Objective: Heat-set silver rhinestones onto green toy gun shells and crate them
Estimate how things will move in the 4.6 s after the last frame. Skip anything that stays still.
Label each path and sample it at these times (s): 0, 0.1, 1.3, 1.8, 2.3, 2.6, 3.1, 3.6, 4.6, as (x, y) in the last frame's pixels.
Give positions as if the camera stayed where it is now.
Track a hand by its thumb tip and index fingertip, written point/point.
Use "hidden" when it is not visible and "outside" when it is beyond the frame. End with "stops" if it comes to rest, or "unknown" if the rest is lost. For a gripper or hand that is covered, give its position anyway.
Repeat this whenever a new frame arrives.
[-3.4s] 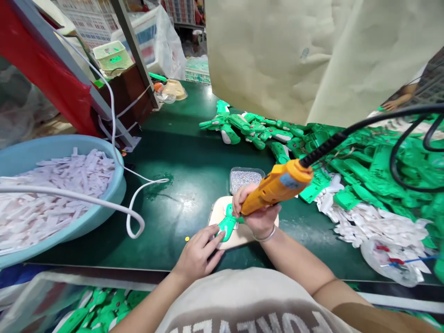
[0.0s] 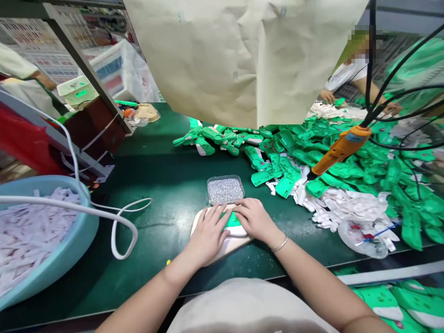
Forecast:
left hand: (226, 225)/(232, 209) (226, 227)/(231, 210) (218, 187)/(221, 188) (220, 184)/(223, 187) (230, 210)/(231, 212) (231, 214)/(230, 218) (230, 212)/(232, 215) (227, 217)/(229, 210) (222, 200)/(225, 202)
right hand: (236, 213)/(230, 212) (232, 211)/(230, 213) (230, 183)/(226, 184) (248, 207)/(246, 211) (252, 189)/(247, 185) (242, 197)/(241, 200) (241, 196)/(239, 197) (241, 182)/(238, 182) (234, 189)/(227, 187)

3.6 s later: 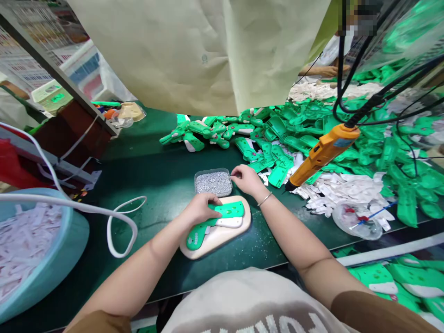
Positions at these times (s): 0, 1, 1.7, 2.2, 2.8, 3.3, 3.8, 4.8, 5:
orange corded electric tool: (323, 155) (323, 155) (323, 155) (323, 155) (323, 155) (323, 155) (323, 155) (302, 160) (261, 176)
left hand: (218, 214)/(220, 207) (211, 197)/(215, 199) (223, 221)/(225, 222) (224, 226)/(223, 228) (211, 187)/(214, 190) (193, 197)/(195, 198) (202, 230)/(204, 234) (210, 185)/(213, 186) (217, 185)/(218, 186)
right hand: (231, 177)/(228, 178) (224, 184)/(217, 183) (242, 223)/(233, 221) (249, 220)/(237, 211) (219, 183)/(217, 186) (201, 214)/(203, 217) (200, 223)/(207, 223) (284, 172)/(283, 166) (270, 193)/(251, 179)

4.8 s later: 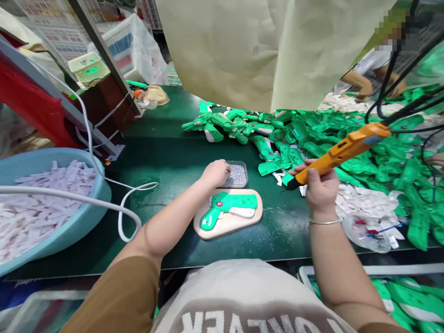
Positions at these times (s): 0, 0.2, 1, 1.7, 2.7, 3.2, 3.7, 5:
orange corded electric tool: (339, 154) (305, 158) (284, 157) (308, 165) (291, 171) (258, 161) (255, 179) (225, 171)
green and white toy gun: (228, 203) (228, 203) (228, 203) (228, 203) (228, 203) (224, 194) (219, 198) (206, 205)
left hand: (225, 174)/(228, 175) (231, 175)/(232, 176) (224, 177)/(229, 178) (208, 218)/(210, 221) (207, 217)/(207, 216) (218, 211)/(220, 195) (216, 217)/(213, 193) (216, 221)/(214, 197)
right hand: (309, 168)/(306, 164) (297, 182)/(273, 171) (297, 171)/(258, 177) (314, 181)/(267, 192) (297, 181)/(254, 193) (272, 171)/(239, 188) (264, 185)/(235, 203) (233, 172)/(212, 193)

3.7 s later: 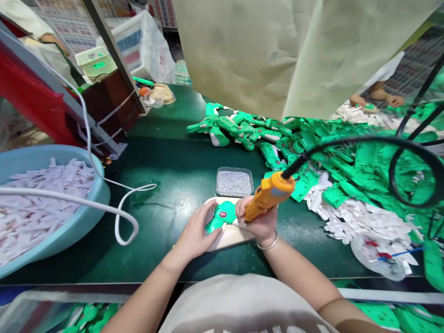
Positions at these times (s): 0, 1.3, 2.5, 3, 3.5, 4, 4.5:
orange corded electric tool: (268, 195) (236, 181) (231, 207) (381, 164) stops
green and white toy gun: (228, 214) (220, 220) (231, 219) (232, 221) hidden hidden hidden
green and white toy gun: hidden hidden hidden hidden hidden outside (267, 241)
left hand: (219, 227)/(217, 200) (218, 231)/(218, 205) (212, 238)/(223, 212) (207, 231)/(217, 210) (162, 292)/(172, 274) (233, 247)/(235, 237) (229, 227)/(236, 216)
right hand: (278, 202)/(242, 216) (243, 184)/(218, 204) (245, 213)/(210, 230) (330, 260)/(336, 275) unknown

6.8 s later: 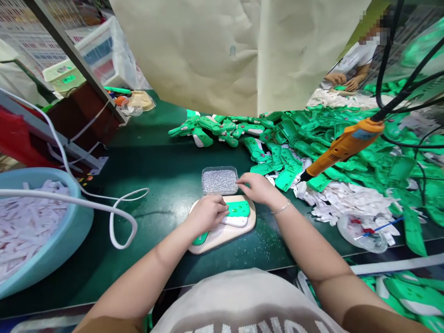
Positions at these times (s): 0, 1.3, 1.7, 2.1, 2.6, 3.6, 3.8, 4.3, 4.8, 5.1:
orange corded electric tool: (344, 147) (344, 147) (344, 147) (344, 147) (344, 147) (323, 155) (302, 164) (273, 172) (271, 173) (266, 176)
left hand: (226, 211)/(227, 214) (225, 218)/(226, 221) (223, 217)/(229, 213) (218, 181)/(220, 182) (200, 210)/(201, 212) (214, 195)/(215, 191) (224, 182)/(224, 183) (219, 179)/(221, 181) (211, 190)/(215, 189) (197, 225)/(197, 227)
right hand: (238, 184)/(233, 185) (245, 219)/(244, 222) (247, 217)/(239, 215) (225, 178)/(224, 180) (217, 196)/(213, 198) (301, 168)/(299, 162) (293, 187)/(272, 176) (267, 191)/(252, 188) stops

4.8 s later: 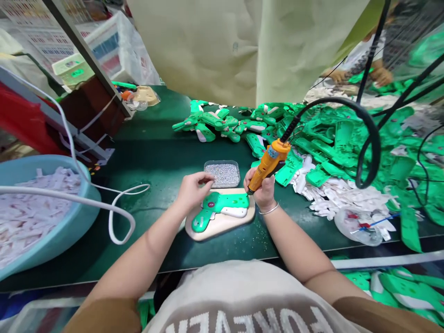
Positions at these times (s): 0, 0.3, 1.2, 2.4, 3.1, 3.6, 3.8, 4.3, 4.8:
orange corded electric tool: (268, 164) (264, 166) (267, 188) (241, 167) (230, 189) (244, 183) (239, 187) (215, 168) (220, 177)
green and white toy gun: (220, 203) (220, 203) (219, 205) (221, 205) (217, 206) (219, 205) (218, 206) (212, 207) (208, 211)
left hand: (211, 182)/(215, 181) (197, 213)/(197, 216) (208, 209)/(211, 208) (224, 212)/(228, 198) (223, 214)/(228, 202) (223, 215)/(229, 200) (223, 215)/(229, 201) (210, 217)/(210, 198) (211, 218)/(212, 200)
right hand: (266, 178)/(250, 179) (266, 181)/(250, 179) (263, 206)/(247, 199) (242, 183)/(228, 183) (239, 206)/(225, 204) (241, 203)/(226, 199) (237, 205)/(225, 199) (216, 186)/(204, 186) (220, 199)/(204, 194)

